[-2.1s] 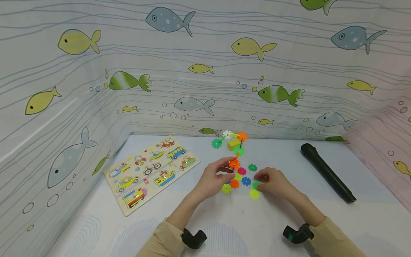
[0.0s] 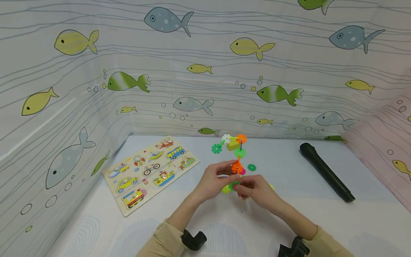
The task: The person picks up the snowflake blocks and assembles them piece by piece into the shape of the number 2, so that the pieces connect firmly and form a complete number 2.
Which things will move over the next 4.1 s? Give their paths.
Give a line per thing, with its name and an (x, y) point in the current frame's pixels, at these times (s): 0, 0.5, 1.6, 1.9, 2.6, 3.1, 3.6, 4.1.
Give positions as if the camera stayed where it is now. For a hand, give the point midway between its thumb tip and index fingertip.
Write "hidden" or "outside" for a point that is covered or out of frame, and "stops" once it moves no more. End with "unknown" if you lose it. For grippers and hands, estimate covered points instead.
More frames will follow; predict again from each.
right hand: (230, 190) (230, 188) (229, 186) (229, 186) (230, 184) (245, 171) (248, 165) (249, 167)

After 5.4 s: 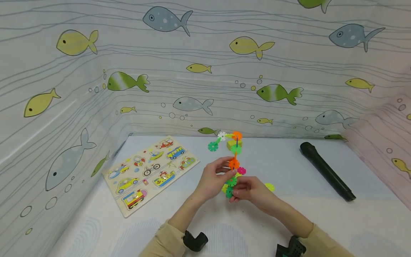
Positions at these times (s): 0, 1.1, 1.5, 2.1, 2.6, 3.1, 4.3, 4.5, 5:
multicolored snowflake block assembly: (234, 161) (233, 161) (231, 160) (234, 161) (233, 161) (240, 169) (245, 164) stops
left hand: (232, 166) (231, 164) (229, 163) (231, 164) (231, 165) (236, 172) (236, 182) stops
right hand: (227, 191) (222, 192) (223, 192) (221, 191) (227, 185) (237, 173) (243, 169) stops

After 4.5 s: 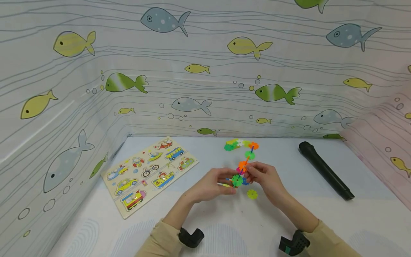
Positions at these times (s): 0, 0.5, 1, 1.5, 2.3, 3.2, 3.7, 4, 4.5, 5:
multicolored snowflake block assembly: (243, 165) (243, 164) (242, 162) (240, 159) (237, 155) stops
bright green snowflake block: (238, 181) (237, 179) (236, 177) (233, 172) stops
blue snowflake block: (245, 182) (245, 182) (245, 182) (246, 182) (233, 186) (230, 189) stops
left hand: (235, 183) (235, 182) (234, 180) (231, 175) stops
right hand: (242, 169) (241, 168) (243, 167) (241, 184) (227, 194) (226, 194) (227, 196) (227, 192) stops

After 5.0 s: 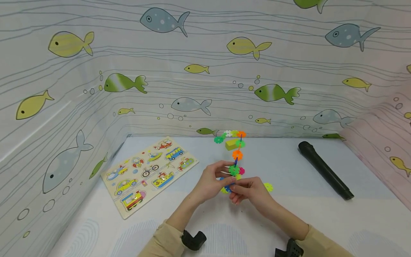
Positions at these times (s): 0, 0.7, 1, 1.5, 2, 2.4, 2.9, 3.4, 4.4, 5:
pink snowflake block: (241, 171) (241, 171) (241, 171) (241, 171) (240, 169) (242, 174) (235, 181) (233, 182) (231, 181) hidden
right hand: (226, 190) (226, 189) (228, 186) (240, 170) (235, 172) (239, 175) (234, 184) (231, 184) stops

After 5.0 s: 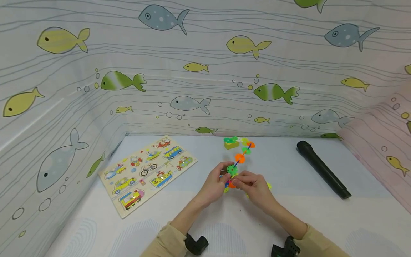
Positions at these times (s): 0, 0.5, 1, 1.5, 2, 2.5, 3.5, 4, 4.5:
yellow snowflake block: (269, 186) (269, 186) (269, 186) (269, 186) (269, 186) (266, 186) (242, 175) (239, 179) (239, 180)
right hand: (229, 183) (228, 182) (230, 181) (255, 173) (262, 181) (261, 186) (237, 176) (234, 178) (234, 179)

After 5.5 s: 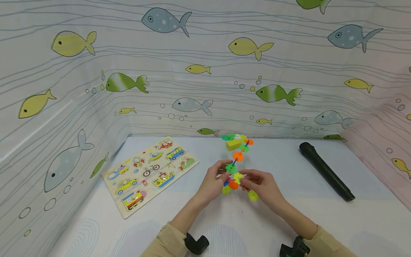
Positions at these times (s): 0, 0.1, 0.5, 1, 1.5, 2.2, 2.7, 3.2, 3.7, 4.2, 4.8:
yellow snowflake block: (253, 196) (253, 196) (253, 196) (253, 196) (253, 196) (252, 194) (251, 192) (252, 192) (252, 182) (246, 178) (244, 176)
right hand: (236, 178) (236, 179) (235, 181) (234, 180) (248, 180) (245, 194) (245, 194) (246, 194) (246, 185) (244, 181) (242, 180)

